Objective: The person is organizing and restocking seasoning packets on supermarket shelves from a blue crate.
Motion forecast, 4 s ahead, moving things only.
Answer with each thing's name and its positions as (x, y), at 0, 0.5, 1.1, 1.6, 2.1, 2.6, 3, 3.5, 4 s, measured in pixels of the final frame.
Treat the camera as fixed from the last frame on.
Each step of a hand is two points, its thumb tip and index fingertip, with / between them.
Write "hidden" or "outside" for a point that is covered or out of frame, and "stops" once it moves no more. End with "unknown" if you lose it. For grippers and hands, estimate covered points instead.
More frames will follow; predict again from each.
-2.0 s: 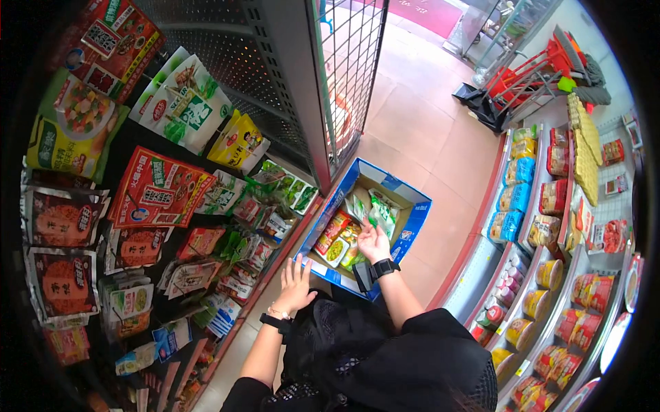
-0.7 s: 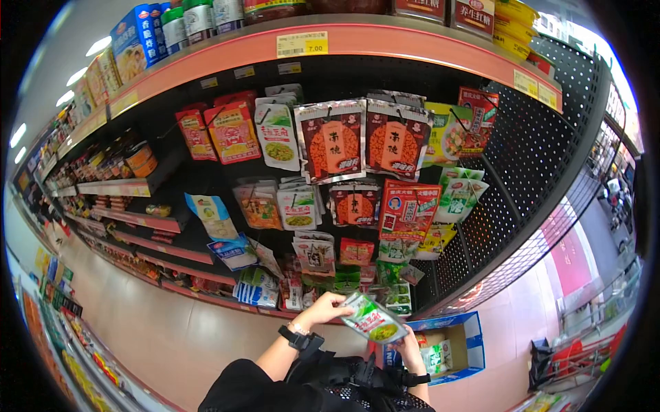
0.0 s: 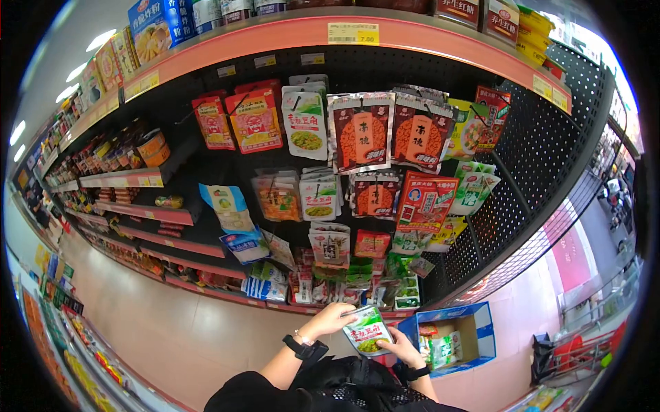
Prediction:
white-green spicy bean packet: (367, 331) (310, 328) (276, 324) (272, 292) (315, 158) (312, 148) (302, 144) (305, 123) (307, 119)
white-green spicy bean packet: hidden (285, 330) (266, 316) (250, 303) (249, 288) (248, 286) (249, 293) (240, 304) (259, 288)
left hand: (357, 316)/(354, 313) (285, 314)/(279, 310) (249, 309)/(241, 308) (245, 281)/(236, 282) (238, 271)/(230, 273) (236, 269)/(230, 271) (233, 277)/(226, 281) (219, 288)/(217, 292) (243, 277)/(243, 276)
right hand: (377, 339)/(380, 328) (318, 338)/(325, 325) (273, 326)/(277, 327) (273, 285)/(278, 290) (311, 151)/(308, 152) (305, 135)/(302, 138) (295, 132)/(293, 137) (298, 118)/(301, 123) (265, 274)/(261, 262)

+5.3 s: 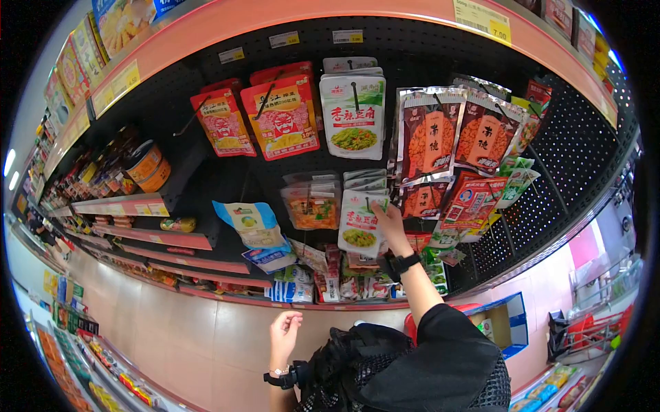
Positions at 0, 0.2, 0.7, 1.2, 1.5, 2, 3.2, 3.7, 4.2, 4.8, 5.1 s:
white-green spicy bean packet: (362, 222) (366, 203) stops
white-green spicy bean packet: hidden hidden hidden hidden hidden hidden hidden (529, 315) (489, 322) (388, 270) (362, 227)
left hand: (297, 315)/(299, 312) (304, 313)/(306, 310) (344, 329)/(349, 328) (408, 334)/(411, 335) (457, 327)/(458, 327) (505, 308)/(507, 305) (493, 325)/(491, 320) (519, 326)/(526, 317) (472, 352)/(483, 337) (372, 287)/(376, 284) (344, 244)/(350, 237)
right hand: (375, 203)/(372, 202) (380, 215)/(382, 209) (436, 327)/(433, 325) (490, 359)/(490, 356) (493, 354)/(506, 346) (495, 351)/(502, 345) (500, 349)/(505, 342) (509, 338)/(501, 337) (507, 317)/(505, 307) (410, 282)/(411, 278) (385, 256)/(386, 245)

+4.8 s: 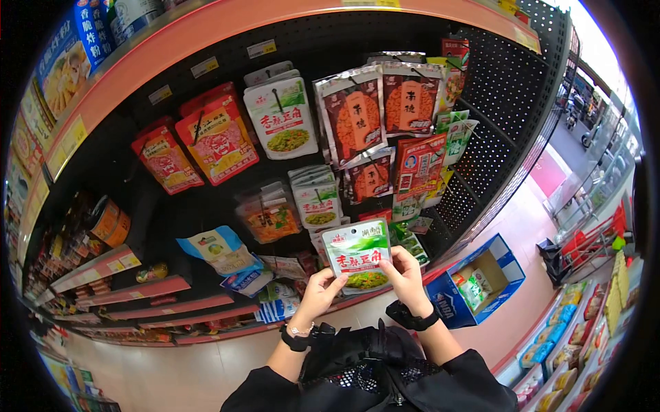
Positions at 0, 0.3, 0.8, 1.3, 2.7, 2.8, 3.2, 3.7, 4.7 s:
blue cardboard box: (474, 283) (474, 283) (474, 283) (474, 283) (474, 283) (474, 283) (474, 283) (479, 277) (516, 266)
white-green spicy bean packet: (358, 256) (320, 223) (298, 164) (289, 169) (287, 120) stops
left hand: (347, 277)/(351, 273) (305, 243)/(309, 235) (299, 177)/(278, 141) (297, 172)/(270, 139) (326, 174)/(324, 162) (332, 184)/(334, 180) (351, 215)/(355, 215) (372, 237)/(376, 236) (511, 271)/(509, 262)
right hand: (381, 260)/(381, 256) (348, 243)/(346, 233) (338, 178)/(332, 171) (333, 177)/(326, 169) (456, 241)/(455, 236) (468, 258)/(473, 255) (450, 312)/(473, 297) (457, 312)/(480, 294) (511, 312)/(512, 298)

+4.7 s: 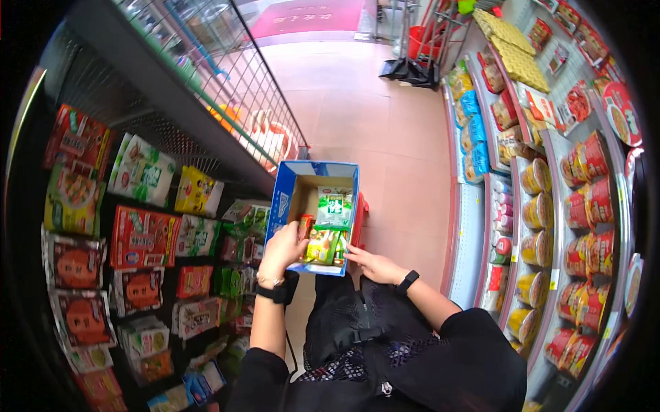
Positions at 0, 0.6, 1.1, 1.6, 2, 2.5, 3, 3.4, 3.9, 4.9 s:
blue cardboard box: (315, 216) (315, 162) (319, 160) (302, 190) (268, 344) stops
yellow-green chicken seasoning packet: (324, 246) (324, 246) (321, 237) (331, 223) (311, 186) (320, 203) (344, 208) (340, 230) (318, 257) (294, 234)
yellow-green chicken seasoning packet: hidden hidden hidden hidden (308, 191) (277, 220) (339, 218) (314, 252) (264, 298) (242, 358)
left hand: (307, 238)/(298, 227) (338, 232)/(345, 226) (339, 228)/(341, 224) (323, 212)/(315, 211) (279, 224)/(279, 221) (284, 308)/(286, 294) (319, 304)/(317, 275) (302, 324)/(310, 290) (302, 330)/(285, 312) (238, 365)/(229, 353)
right hand: (363, 264)/(348, 251) (357, 245)/(343, 230) (358, 244)/(343, 229) (356, 250)/(345, 241) (343, 244)/(336, 236) (353, 283)/(338, 268) (368, 292)/(365, 276) (352, 311)/(349, 270) (302, 334)/(289, 304) (277, 329)/(268, 305)

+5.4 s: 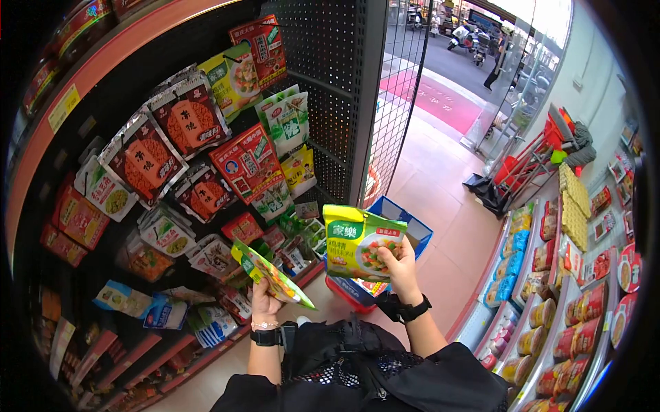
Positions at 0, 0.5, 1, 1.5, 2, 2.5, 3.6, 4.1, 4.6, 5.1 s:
yellow-green chicken seasoning packet: (363, 244) (257, 224) (200, 221) (163, 102) (174, 81) (179, 84) (179, 70) stops
yellow-green chicken seasoning packet: (270, 276) (271, 276) (235, 274) (201, 263) (198, 265) (197, 270) (234, 201) (262, 104) (254, 103) (244, 100)
left hand: (260, 277)/(267, 263) (258, 276)/(270, 252) (222, 274)/(222, 251) (189, 260)/(190, 240) (188, 265)/(185, 250) (187, 270)/(183, 259) (209, 212)/(208, 197) (213, 211)/(218, 204) (209, 228)/(213, 223) (213, 231)/(217, 226)
right hand: (379, 245)/(382, 229) (314, 225)/(314, 219) (246, 241)/(249, 231) (253, 107)/(267, 87) (250, 83)/(263, 71) (240, 82)/(252, 73) (248, 213)/(248, 198) (265, 107)/(275, 94) (261, 99)/(264, 90) (251, 98)/(253, 94)

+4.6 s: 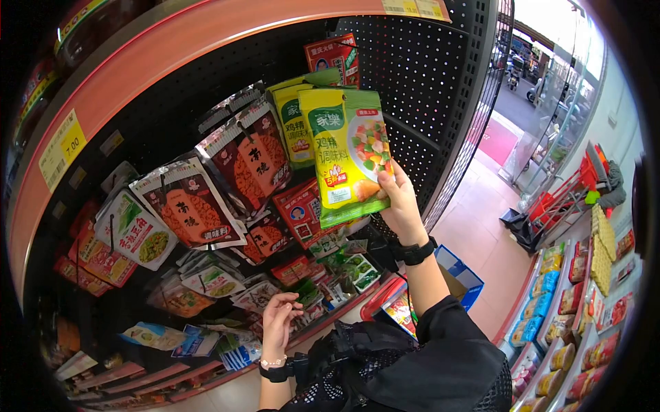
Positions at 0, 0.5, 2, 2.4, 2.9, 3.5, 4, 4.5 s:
blue cardboard box: (454, 282) (454, 282) (432, 299) (431, 300) (430, 307) (441, 306) (460, 304) (459, 299)
yellow-green chicken seasoning packet: (348, 154) (332, 148) (336, 125) stops
left hand: (290, 301)/(293, 295) (293, 304)/(297, 297) (328, 307)/(334, 305) (330, 320)/(336, 317) (332, 322)/(337, 320) (394, 315)/(387, 311) (416, 319)/(409, 319) (416, 321)/(411, 320)
right hand: (382, 169)/(376, 150) (365, 162)/(358, 150) (434, 327)/(458, 316) (439, 331)/(449, 321) (430, 341)/(441, 332) (441, 344)/(451, 331) (462, 340)/(470, 329) (447, 301)/(443, 301)

